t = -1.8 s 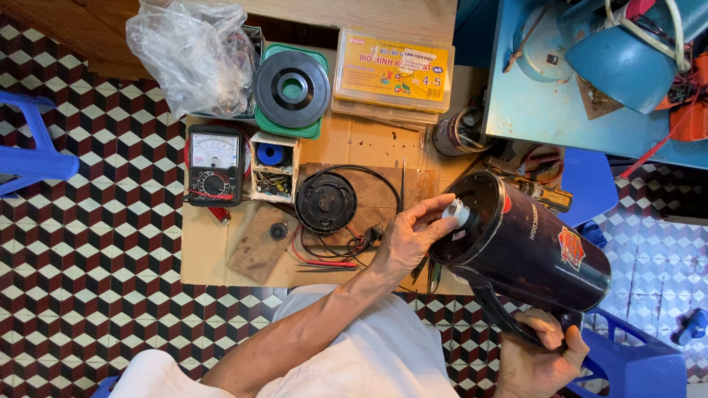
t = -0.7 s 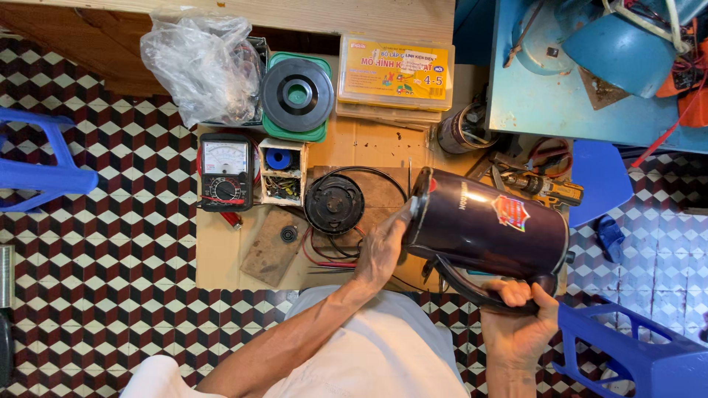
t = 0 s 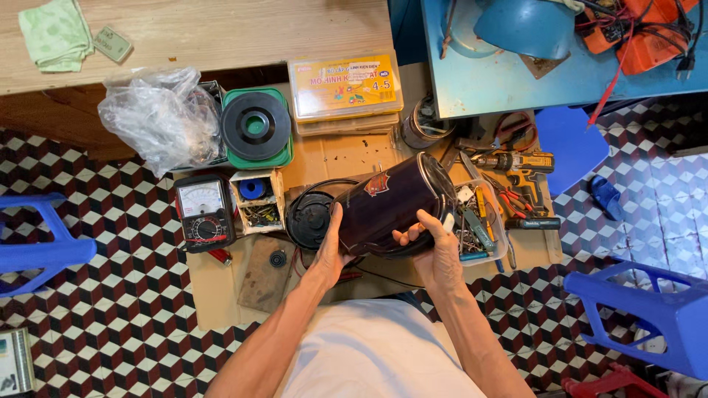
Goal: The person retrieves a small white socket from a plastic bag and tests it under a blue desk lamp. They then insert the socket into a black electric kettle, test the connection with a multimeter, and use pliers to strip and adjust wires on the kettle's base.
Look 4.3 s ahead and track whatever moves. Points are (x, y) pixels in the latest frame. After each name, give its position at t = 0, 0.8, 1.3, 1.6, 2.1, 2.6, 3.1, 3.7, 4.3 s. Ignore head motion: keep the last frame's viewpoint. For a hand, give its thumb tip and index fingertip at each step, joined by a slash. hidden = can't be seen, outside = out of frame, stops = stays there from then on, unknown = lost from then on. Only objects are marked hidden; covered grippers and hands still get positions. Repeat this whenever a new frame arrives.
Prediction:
black electric kettle: (389, 206) (388, 199) (386, 199) (382, 197) (315, 207) (340, 201) (351, 198) (368, 199) (363, 203)
small white socket: hidden hidden hidden hidden hidden (301, 199) (353, 193) (361, 194) (361, 194)
left hand: (335, 208)/(349, 210) (333, 210)/(350, 210) (331, 210)/(334, 210) (337, 215)/(326, 203) (271, 232)/(276, 232) (361, 220)/(313, 188) (387, 237)/(368, 191) (374, 243)/(336, 199) (230, 293)/(231, 289)
right hand: (423, 214)/(422, 229) (456, 203)/(424, 220) (467, 209)/(439, 231) (472, 207)/(438, 225) (366, 225)/(371, 235) (397, 224)/(394, 236) (389, 232)/(364, 237) (431, 247)/(443, 232) (350, 285)/(353, 268)

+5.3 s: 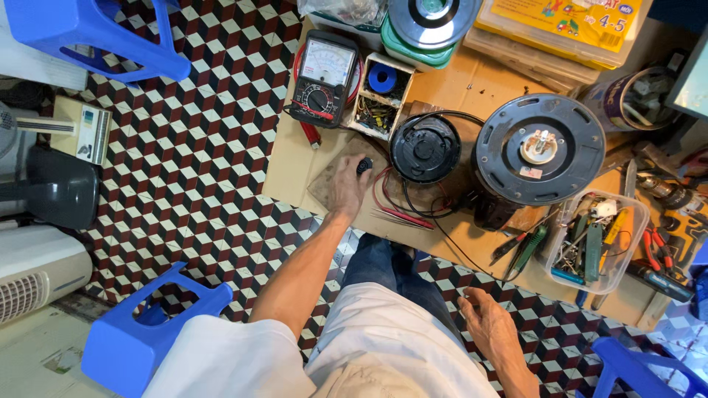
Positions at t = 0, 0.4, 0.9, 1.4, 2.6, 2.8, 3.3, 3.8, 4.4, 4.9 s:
small round black connector: (364, 166) (442, 118) (533, 84) (671, 272) outside outside hidden hidden hidden hidden
left hand: (370, 169)/(364, 153) (452, 131)/(442, 112) (529, 82)/(544, 77) outside outside outside outside outside (436, 149)/(437, 147) (453, 135)/(451, 134)
right hand: (461, 301)/(467, 296) (462, 299)/(467, 292) (471, 299)/(476, 290) (592, 363)/(571, 348) outside outside outside outside (511, 343)/(511, 323) (519, 308)/(515, 303)

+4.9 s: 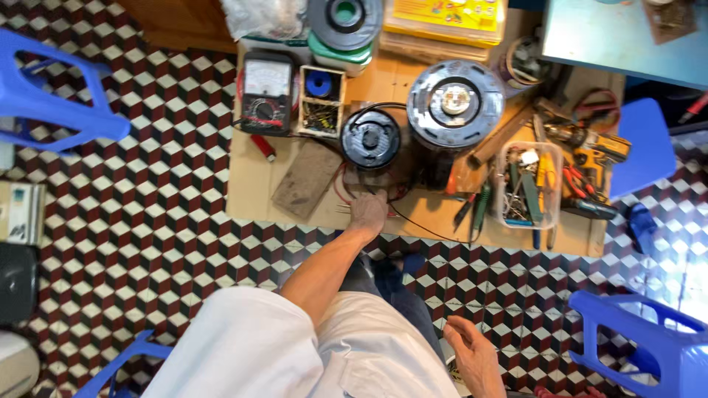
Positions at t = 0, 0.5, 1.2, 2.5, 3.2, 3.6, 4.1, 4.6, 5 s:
round black kettle base with cord: (371, 138) (371, 138) (425, 93) (424, 105) stops
red multimeter probe: (385, 178) (385, 178) (385, 178) (408, 249) (398, 245) (369, 228) (424, 254) (462, 204) (466, 216)
black multimeter probe: hidden hidden hidden (437, 246) (448, 251) (456, 254) (428, 268) (425, 262) (477, 285)
left hand: (380, 202)/(379, 201) (400, 241)/(399, 227) (420, 116)/(445, 101) (423, 216)/(428, 213) (382, 251)/(406, 252) (369, 274)/(366, 270) (409, 225)/(425, 256) (442, 228)/(445, 241) (466, 257)/(449, 273)
right hand: (449, 327)/(449, 325) (460, 295)/(456, 285) (423, 282)/(423, 276) (477, 255)/(457, 260) (459, 277)/(433, 277) (438, 261)/(410, 248) (404, 280)/(387, 298) (446, 268)/(429, 264) (473, 241)/(471, 204)

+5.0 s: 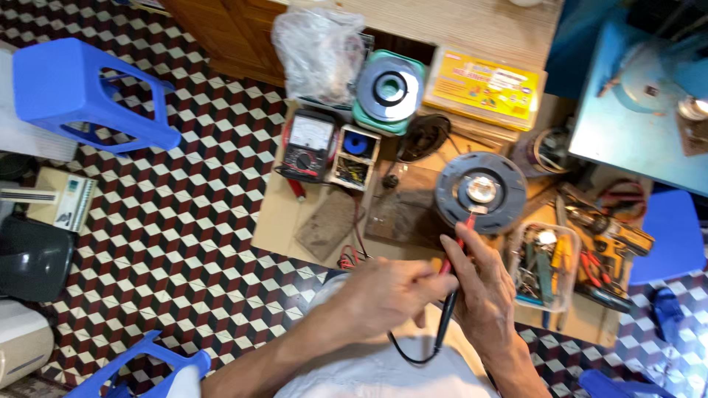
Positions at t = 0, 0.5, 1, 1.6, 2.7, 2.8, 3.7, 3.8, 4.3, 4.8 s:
red multimeter probe: (458, 243) (437, 251) (445, 190) (467, 201) (447, 183) stops
black multimeter probe: (447, 312) (492, 311) (552, 243) (541, 207) (524, 204) stops
left hand: (439, 285)/(425, 297) (455, 240)/(459, 215) (475, 190)/(475, 179) (488, 200)/(488, 188) (472, 176)/(470, 174) (472, 177)/(469, 174) (470, 181)/(469, 179) stops
right hand: (451, 271)/(452, 239) (470, 264)/(477, 240) (543, 227)/(562, 202) (520, 195)/(530, 187) (499, 189)/(507, 185) stops

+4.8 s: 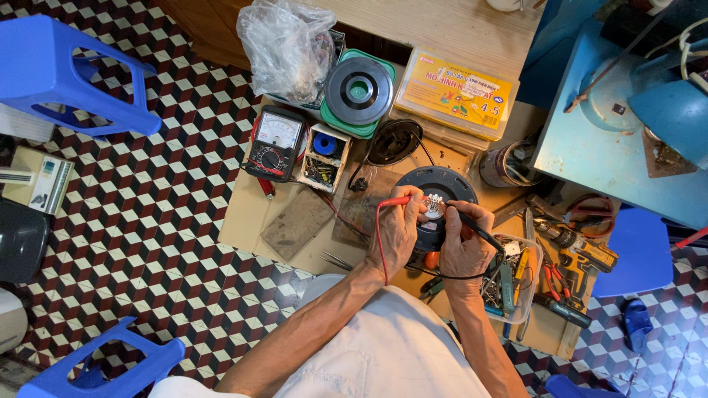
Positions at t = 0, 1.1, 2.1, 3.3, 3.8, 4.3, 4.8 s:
small white socket: (434, 206) (434, 206) (434, 206) (434, 206) (434, 206) (434, 206) (454, 211)
red multimeter probe: (398, 201) (404, 201) (400, 202) (390, 201) (310, 208) (331, 200) (331, 200)
black multimeter probe: (475, 227) (472, 226) (469, 226) (478, 235) (368, 286) (363, 271) (358, 256)
left hand: (419, 198)/(421, 196) (419, 198)/(421, 196) (419, 201)/(421, 198) (407, 194)/(414, 192) (313, 208)/(313, 197) (391, 214)/(396, 193) (459, 223)/(459, 197)
right hand: (452, 211)/(458, 206) (450, 210)/(454, 205) (448, 212)/(454, 209) (455, 218)/(461, 213) (358, 274)/(358, 261) (393, 286)/(397, 271) (418, 301)/(425, 289)

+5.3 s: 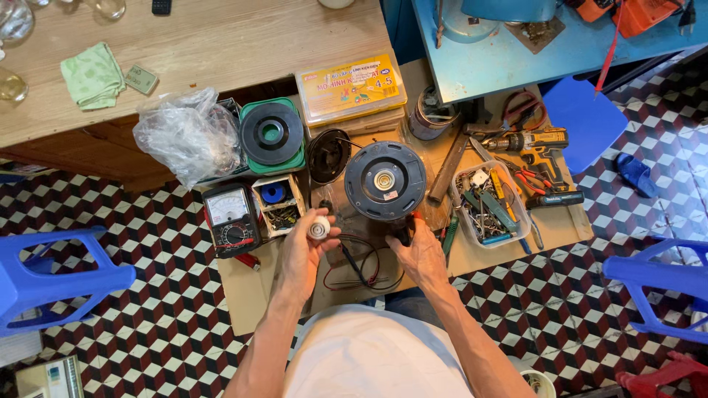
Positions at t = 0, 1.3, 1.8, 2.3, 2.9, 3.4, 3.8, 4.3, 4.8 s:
black electric kettle: (385, 184) (366, 216) (300, 28) outside (276, 33) stops
small white socket: (320, 228) hidden (322, 202) (341, 250) (326, 219) (332, 252) (338, 212) hidden hidden
round black kettle base with cord: (329, 156) (329, 156) (329, 156) (329, 156) (329, 156) (332, 148) (384, 176) (415, 186) (417, 182)
left hand: (309, 213)/(326, 211) (303, 211)/(311, 213) (317, 175)/(328, 180) (348, 239)/(347, 241) (333, 218)/(337, 220) (331, 251)/(339, 248) (329, 188)/(347, 195) (378, 188)/(381, 189) (395, 195)/(390, 199)
right hand: (389, 238)/(406, 221) (417, 242)/(413, 238) (338, 67)/(336, 39) (263, 9)/outside (339, 95)/(340, 100) (355, 147)/(354, 143) (385, 198)/(375, 191) (416, 227)/(413, 214) (446, 172)/(433, 165)

